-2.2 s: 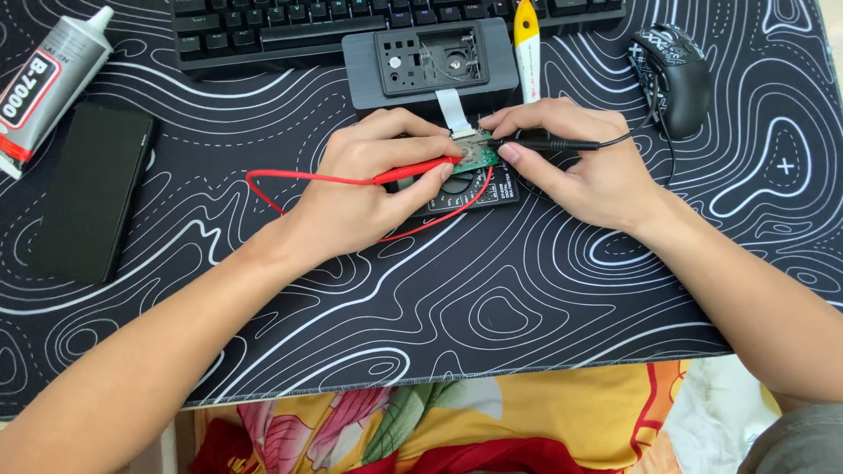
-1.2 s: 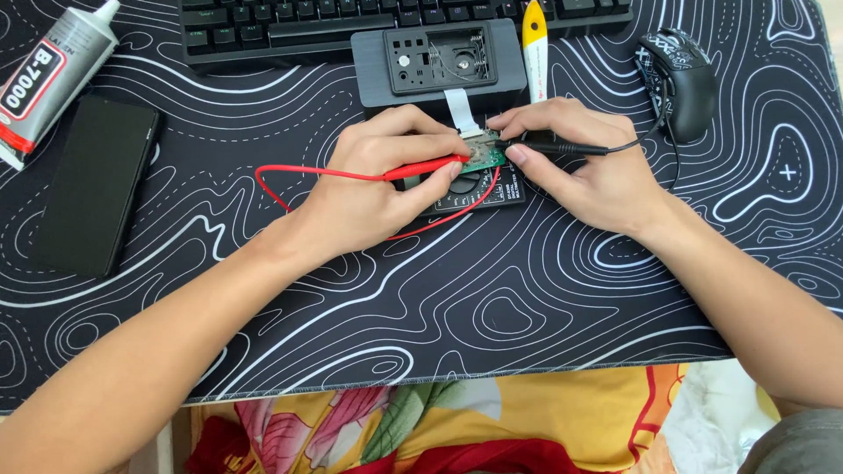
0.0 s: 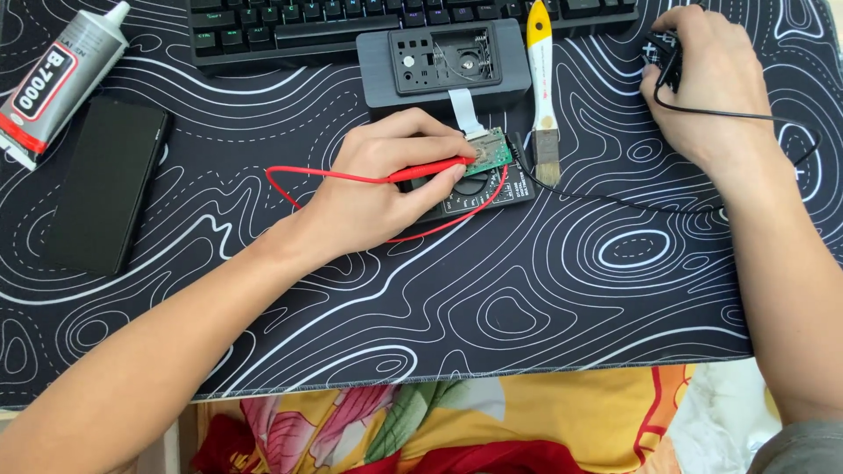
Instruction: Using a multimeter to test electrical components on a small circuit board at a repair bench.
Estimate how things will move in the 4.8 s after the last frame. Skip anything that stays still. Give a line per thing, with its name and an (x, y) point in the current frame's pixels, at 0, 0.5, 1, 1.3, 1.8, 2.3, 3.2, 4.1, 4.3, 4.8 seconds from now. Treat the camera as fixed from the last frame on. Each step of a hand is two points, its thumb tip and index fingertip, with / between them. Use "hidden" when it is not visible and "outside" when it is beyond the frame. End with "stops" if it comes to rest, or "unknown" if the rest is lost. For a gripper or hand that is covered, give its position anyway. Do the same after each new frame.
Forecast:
black multimeter probe: (670, 63) (669, 64) (674, 62) (649, 120) (559, 147) (545, 155) (561, 165) (563, 143) stops
right hand: (657, 68)/(658, 26) (653, 67)/(660, 26) (647, 68)/(671, 13) (589, 104)/(563, 94) (506, 218)/(508, 107) (492, 219)/(495, 120) (512, 171)/(516, 160) (517, 150)/(518, 140) stops

